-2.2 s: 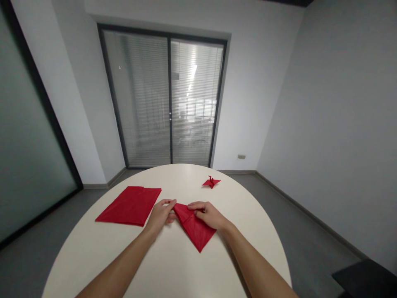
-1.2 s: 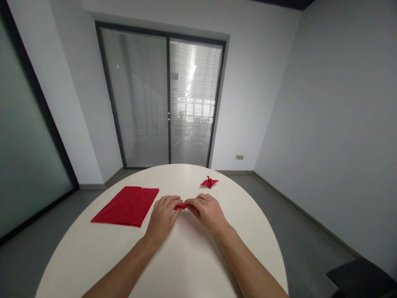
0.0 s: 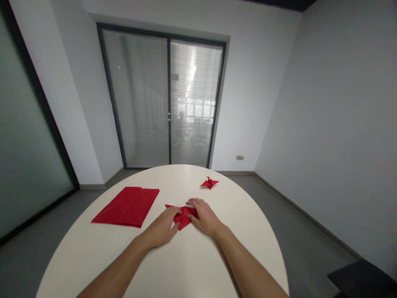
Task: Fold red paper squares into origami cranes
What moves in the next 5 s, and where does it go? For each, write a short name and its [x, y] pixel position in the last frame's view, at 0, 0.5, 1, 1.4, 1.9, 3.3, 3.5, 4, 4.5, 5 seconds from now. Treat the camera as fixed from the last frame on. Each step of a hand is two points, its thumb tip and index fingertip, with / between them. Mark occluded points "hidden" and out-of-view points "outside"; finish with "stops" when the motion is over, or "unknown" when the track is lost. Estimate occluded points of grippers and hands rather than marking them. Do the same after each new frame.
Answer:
partly folded red origami paper: [184, 216] [181, 216] [185, 219] [187, 224] [184, 218] [185, 211] [182, 209] [176, 215] [179, 211] [183, 215]
left hand: [177, 224]/[185, 212] [178, 223]/[181, 209] [180, 223]/[184, 216] [177, 221]/[186, 222] [186, 230]/[188, 221] [176, 211]/[182, 210] [173, 205]/[177, 204] [169, 202]/[170, 201] [176, 203]/[173, 196] [180, 207]/[175, 204]
right hand: [191, 216]/[187, 204] [183, 222]/[181, 208] [192, 219]/[187, 209] [197, 222]/[186, 218] [190, 222]/[188, 224] [190, 210]/[189, 199] [188, 208]/[194, 192] [182, 224]/[176, 206] [185, 207]/[186, 196] [187, 204]/[186, 203]

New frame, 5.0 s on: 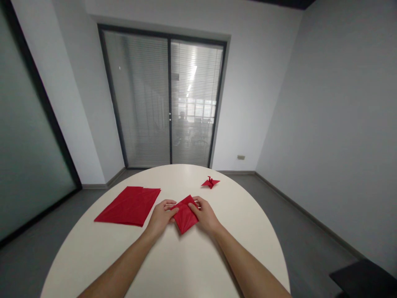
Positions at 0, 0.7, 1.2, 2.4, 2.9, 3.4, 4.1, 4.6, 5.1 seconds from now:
left hand: [181, 207]/[176, 203] [185, 226]/[190, 220] [185, 222]/[187, 221] [187, 225]/[192, 223] [180, 226]/[188, 217] [182, 222]/[186, 219] [179, 215]/[183, 208] [184, 220]/[188, 222] [189, 220]/[191, 215]
right hand: [189, 203]/[188, 202] [198, 216]/[195, 206] [200, 219]/[198, 223] [197, 211]/[196, 212] [192, 222]/[187, 213] [200, 218]/[187, 216] [195, 219]/[190, 215] [197, 221]/[192, 224] [195, 224]/[191, 225]

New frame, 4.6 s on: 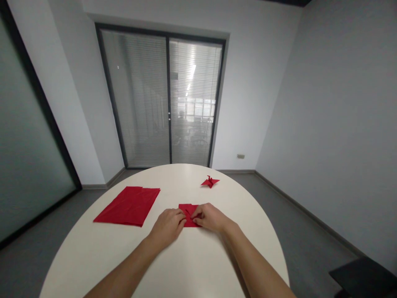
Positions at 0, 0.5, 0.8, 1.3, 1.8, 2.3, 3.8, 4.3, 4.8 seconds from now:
partly folded red origami paper: [189, 215] [189, 214] [191, 214] [191, 213] [189, 217] [189, 217] [190, 221] [189, 223] [192, 225]
left hand: [184, 220]/[188, 221] [189, 220]/[190, 214] [190, 221]/[190, 212] [190, 222]/[189, 212] [185, 220]/[189, 210] [184, 217]/[186, 202] [183, 208]/[182, 212] [182, 208]/[182, 207] [184, 211]/[186, 211]
right hand: [197, 221]/[191, 223] [195, 223]/[190, 224] [194, 226]/[188, 213] [194, 223]/[189, 213] [192, 213]/[188, 207] [200, 217]/[191, 210] [192, 208]/[194, 208] [190, 203]/[189, 201] [193, 203]/[188, 202]

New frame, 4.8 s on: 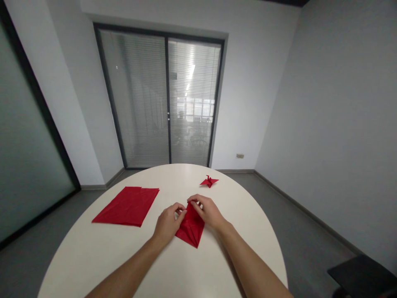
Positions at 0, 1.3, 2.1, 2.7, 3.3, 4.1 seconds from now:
partly folded red origami paper: [191, 225] [189, 228] [190, 227] [190, 223] [186, 215] [187, 210]
left hand: [184, 211]/[185, 211] [181, 212]/[182, 211] [185, 220]/[189, 214] [191, 239]/[192, 226] [183, 226]/[189, 218] [180, 210]/[184, 209]
right hand: [193, 203]/[187, 202] [199, 216]/[190, 206] [196, 217]/[189, 217] [198, 219]/[190, 220] [195, 231]/[190, 224] [196, 211]/[195, 213]

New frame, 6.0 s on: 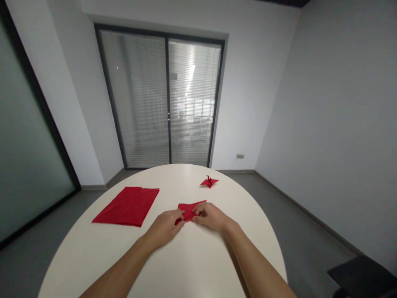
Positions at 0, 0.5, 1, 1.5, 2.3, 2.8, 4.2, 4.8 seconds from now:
left hand: [183, 221]/[184, 223] [182, 221]/[188, 219] [179, 224]/[190, 221] [182, 228]/[189, 218] [178, 226]/[184, 222] [180, 218]/[183, 218] [181, 225]/[189, 215] [181, 220]/[188, 218]
right hand: [194, 220]/[195, 221] [195, 215]/[193, 211] [191, 216]/[191, 213] [191, 214]/[187, 208] [196, 222]/[188, 218] [192, 219]/[191, 222] [200, 222]/[198, 227] [196, 219]/[192, 222]

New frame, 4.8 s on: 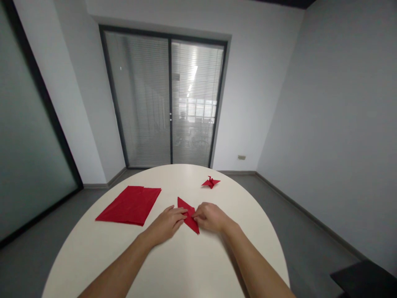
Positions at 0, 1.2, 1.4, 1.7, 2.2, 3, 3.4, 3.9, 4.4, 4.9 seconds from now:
left hand: [182, 220]/[190, 218] [184, 216]/[187, 214] [183, 215]/[185, 216] [182, 214]/[183, 218] [187, 218]/[186, 218] [183, 207]/[187, 205] [183, 208]/[186, 198] [182, 207]/[187, 201] [186, 210]/[187, 201] [182, 210]/[184, 214]
right hand: [198, 220]/[193, 222] [201, 219]/[191, 211] [202, 219]/[191, 213] [200, 217]/[196, 218] [199, 208]/[198, 212] [195, 206]/[197, 207] [194, 202]/[196, 206] [193, 202]/[195, 204] [188, 200]/[191, 200] [189, 206]/[186, 195]

